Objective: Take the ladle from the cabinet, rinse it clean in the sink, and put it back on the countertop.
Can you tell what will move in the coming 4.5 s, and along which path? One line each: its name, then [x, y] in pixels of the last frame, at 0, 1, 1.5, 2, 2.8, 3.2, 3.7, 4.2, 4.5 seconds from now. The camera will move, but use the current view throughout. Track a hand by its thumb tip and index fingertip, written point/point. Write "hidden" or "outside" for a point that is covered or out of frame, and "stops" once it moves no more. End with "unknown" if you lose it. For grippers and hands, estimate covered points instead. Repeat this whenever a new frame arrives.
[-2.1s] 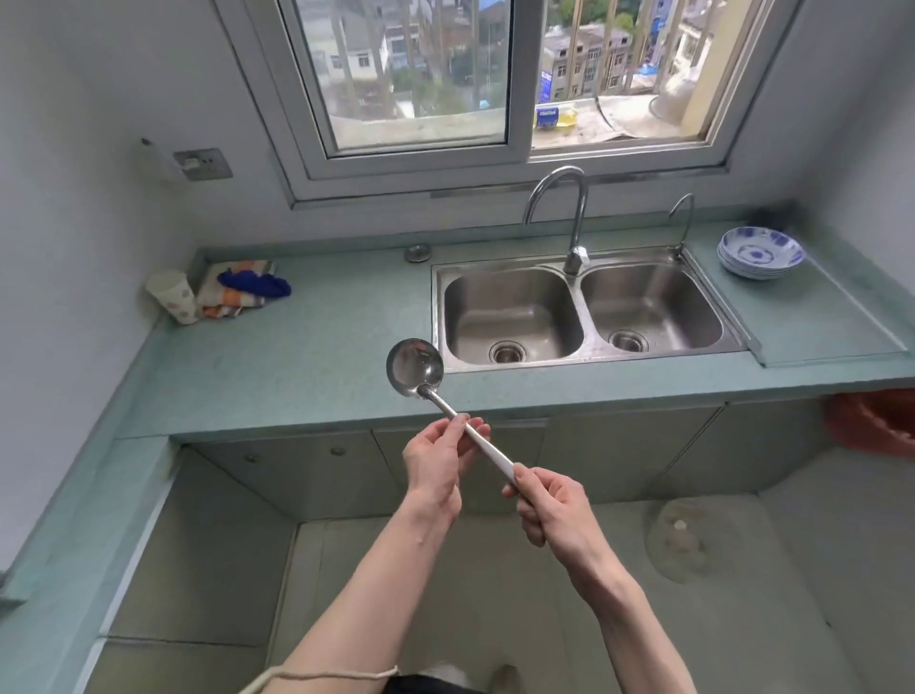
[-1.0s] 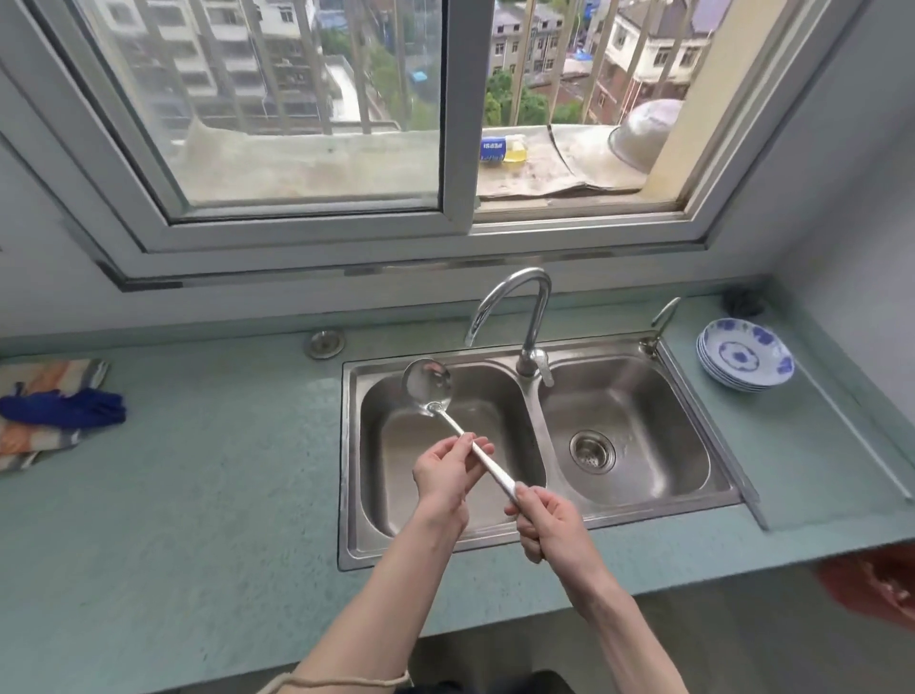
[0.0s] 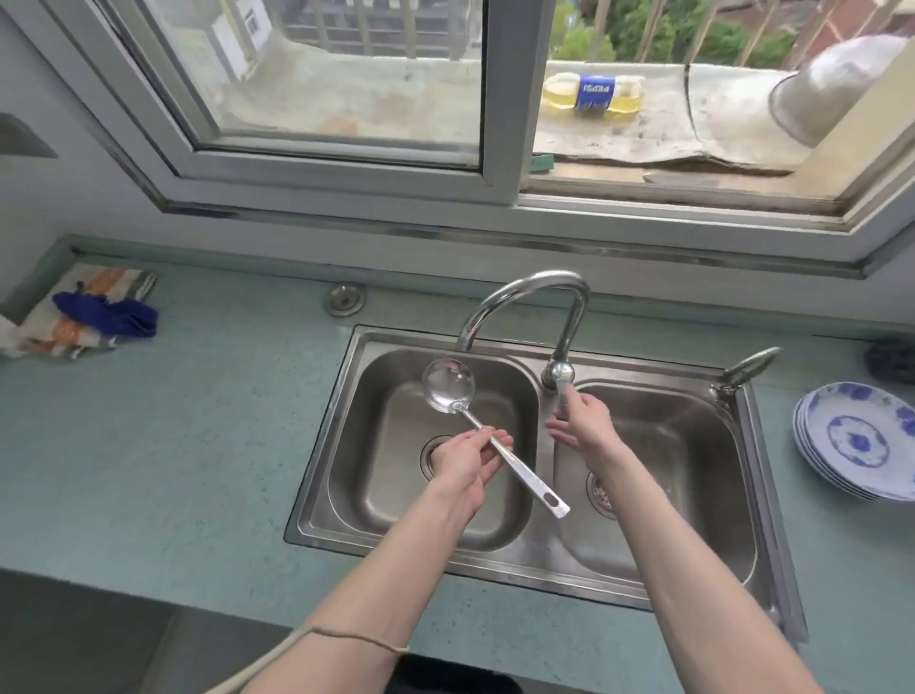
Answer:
stainless steel ladle: [480, 428] [490, 409] [482, 410] [484, 414] [483, 420] [477, 421] [476, 406] stops
left hand: [493, 435]/[495, 434] [502, 415]/[505, 412] [448, 382]/[447, 385] [456, 381]/[452, 397] [446, 386]/[434, 345] [438, 432]/[451, 378] [470, 413]/[471, 360] [457, 423]/[479, 380] [457, 409]/[482, 376]
right hand: [563, 382]/[556, 403] [536, 438]/[531, 466] [535, 444]/[528, 473] [533, 448]/[525, 478] [523, 449]/[533, 494] [516, 454]/[512, 493] [515, 436]/[522, 478] [515, 441]/[515, 484] [511, 442]/[509, 486]

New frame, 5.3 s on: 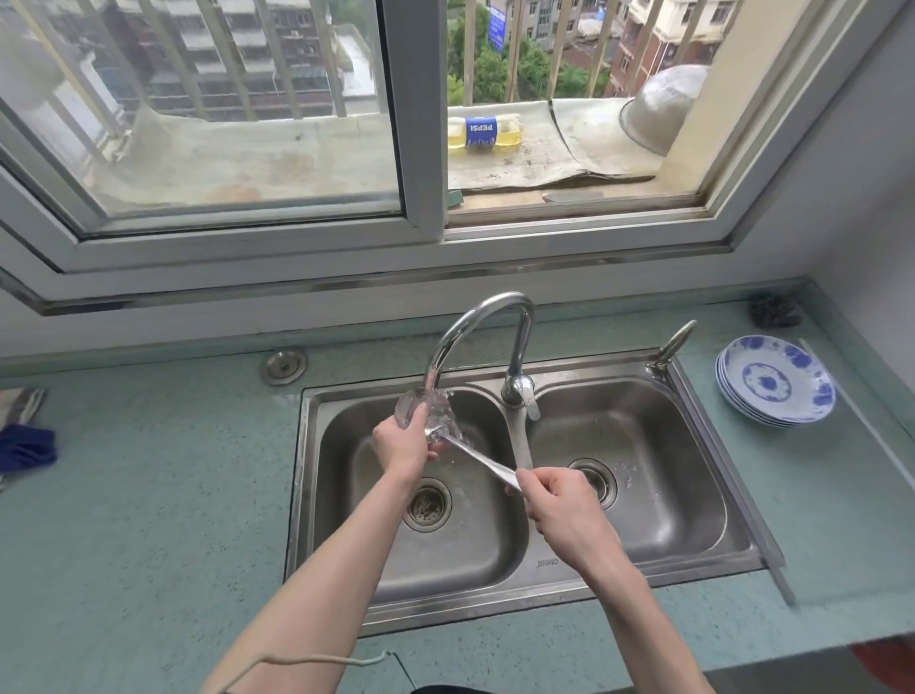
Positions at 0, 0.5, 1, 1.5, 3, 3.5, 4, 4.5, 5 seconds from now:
stainless steel ladle: [462, 446] [469, 454] [468, 446] [465, 436] [425, 384] [427, 379] [407, 394] [382, 377] [352, 381]
left hand: [425, 406]/[425, 424] [417, 417]/[430, 418] [440, 431]/[439, 411] [444, 413]/[443, 413] [437, 392]/[452, 393] [452, 386]/[450, 384] [444, 400]/[429, 392] [399, 383]/[413, 387] [379, 383]/[374, 380]
right hand: [520, 470]/[530, 510] [520, 476]/[522, 513] [524, 466]/[531, 506] [518, 461]/[518, 497] [479, 417]/[470, 450] [481, 412]/[475, 443] [472, 405]/[482, 446] [451, 399]/[446, 426] [427, 385]/[413, 399]

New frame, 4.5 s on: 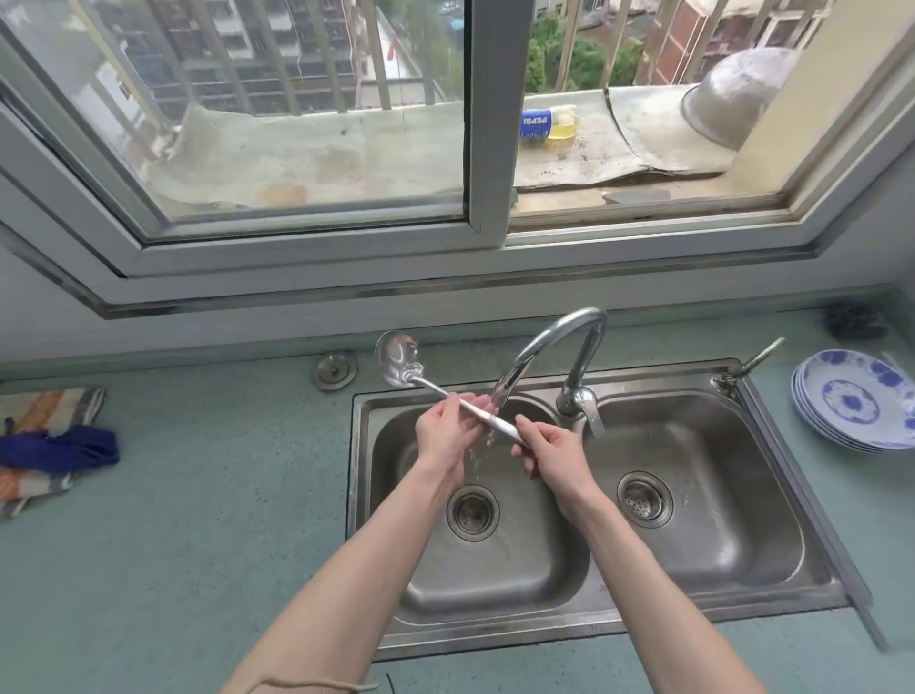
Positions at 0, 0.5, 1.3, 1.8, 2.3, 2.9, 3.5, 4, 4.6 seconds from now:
stainless steel ladle: [443, 392] [412, 395] [413, 396] [428, 389] [447, 384] [452, 392] [446, 386] [433, 398] [419, 407]
left hand: [460, 398]/[474, 402] [439, 397]/[433, 394] [467, 403]/[450, 400] [448, 394]/[468, 398] [501, 403]/[493, 407] [472, 396]/[478, 402] [499, 400]/[505, 415] [482, 405]/[478, 405] [447, 402]/[451, 403]
right hand: [516, 417]/[513, 446] [491, 401]/[475, 414] [496, 398]/[476, 416] [532, 391]/[488, 421] [518, 403]/[491, 421] [522, 416]/[501, 438] [512, 408]/[488, 425] [482, 411]/[485, 430] [501, 391]/[477, 415]

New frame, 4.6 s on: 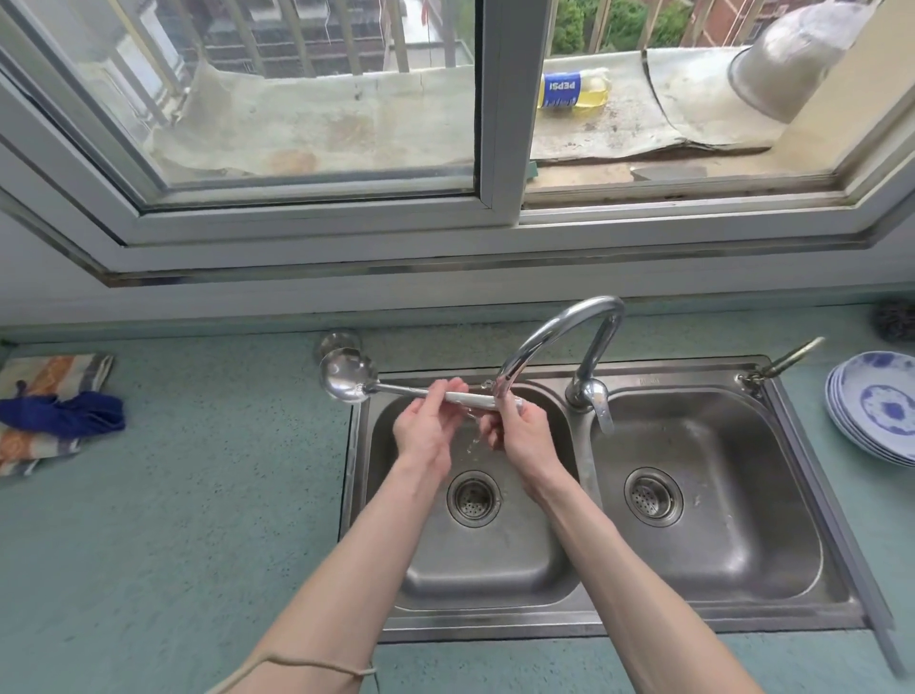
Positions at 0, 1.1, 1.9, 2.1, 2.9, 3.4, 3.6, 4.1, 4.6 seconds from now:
stainless steel ladle: [417, 392] [520, 416] [557, 421] [561, 424] [545, 430] [551, 445] [548, 440] [523, 429] [526, 421]
left hand: [447, 388]/[452, 390] [434, 396]/[452, 415] [474, 394]/[474, 414] [484, 416]/[472, 375] [477, 422]/[479, 415] [460, 418]/[462, 443] [461, 410]/[465, 437] [466, 424]/[474, 408] [470, 375]/[479, 380]
right hand: [503, 381]/[477, 404] [627, 394]/[592, 443] [679, 403]/[628, 450] [680, 409]/[629, 454] [656, 415]/[610, 457] [661, 438]/[615, 477] [662, 435]/[614, 471] [603, 476]/[587, 475] [600, 469]/[587, 461]

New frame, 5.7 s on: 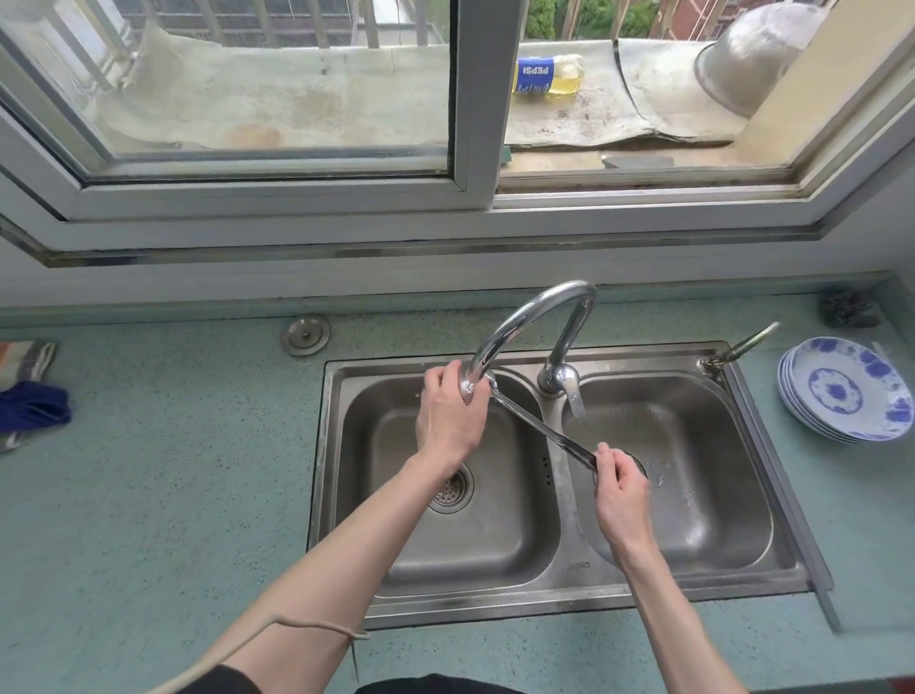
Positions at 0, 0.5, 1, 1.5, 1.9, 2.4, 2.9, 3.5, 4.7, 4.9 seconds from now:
stainless steel ladle: [518, 411] [509, 427] [511, 434] [533, 417] [515, 411] [500, 419] [508, 414] [474, 393] [412, 365] [395, 367]
left hand: [482, 377]/[464, 364] [483, 376]/[467, 378] [442, 376]/[456, 402] [473, 374]/[479, 379] [448, 378]/[470, 378] [445, 371]/[440, 377] [452, 378]/[448, 382] [458, 379]/[466, 374] [468, 383]/[451, 376] [440, 374]/[433, 376]
right hand: [603, 446]/[602, 481] [602, 460]/[591, 487] [603, 450]/[586, 468] [611, 452]/[591, 467] [598, 450]/[581, 469] [581, 456]/[564, 477] [587, 443]/[571, 467] [563, 417]/[547, 441] [479, 389]/[483, 406] [491, 378]/[474, 401]

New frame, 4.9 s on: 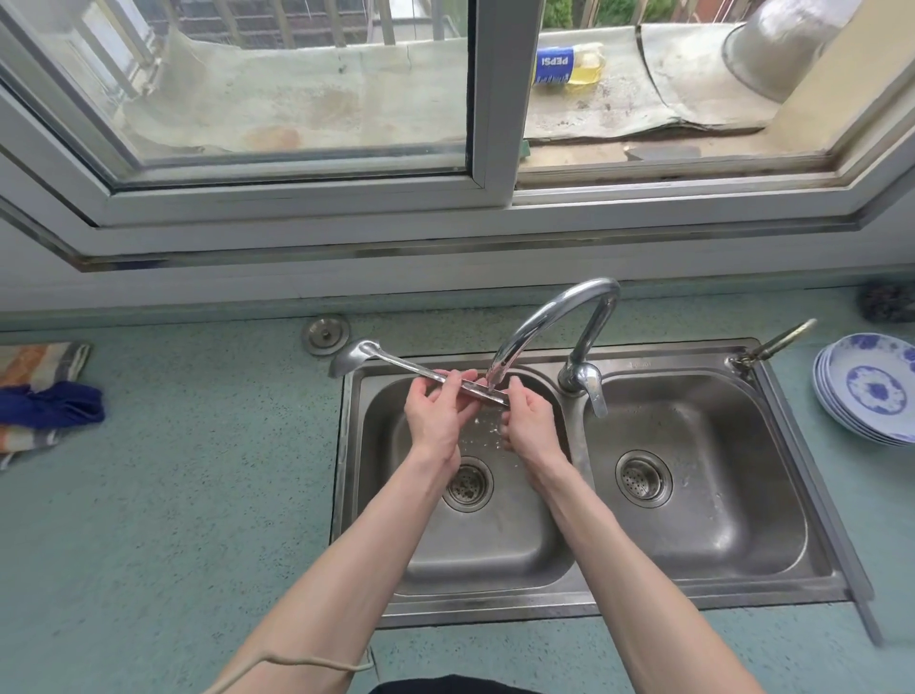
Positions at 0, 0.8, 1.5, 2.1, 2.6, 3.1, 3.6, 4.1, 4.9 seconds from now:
stainless steel ladle: [415, 368] [411, 371] [467, 385] [485, 389] [507, 406] [519, 415] [533, 411] [538, 421] [530, 421]
left hand: [460, 375]/[452, 376] [437, 372]/[445, 374] [463, 380]/[476, 381] [482, 382]/[494, 387] [458, 379]/[471, 381] [467, 369]/[472, 385] [475, 406]/[478, 391] [470, 372]/[488, 387] [461, 382]/[474, 386]
right hand: [511, 379]/[494, 402] [512, 375]/[485, 391] [569, 400]/[551, 416] [547, 416]/[554, 418] [568, 434]/[568, 438] [580, 448]/[599, 480] [602, 448]/[624, 484] [608, 450]/[626, 488] [583, 455]/[578, 460]

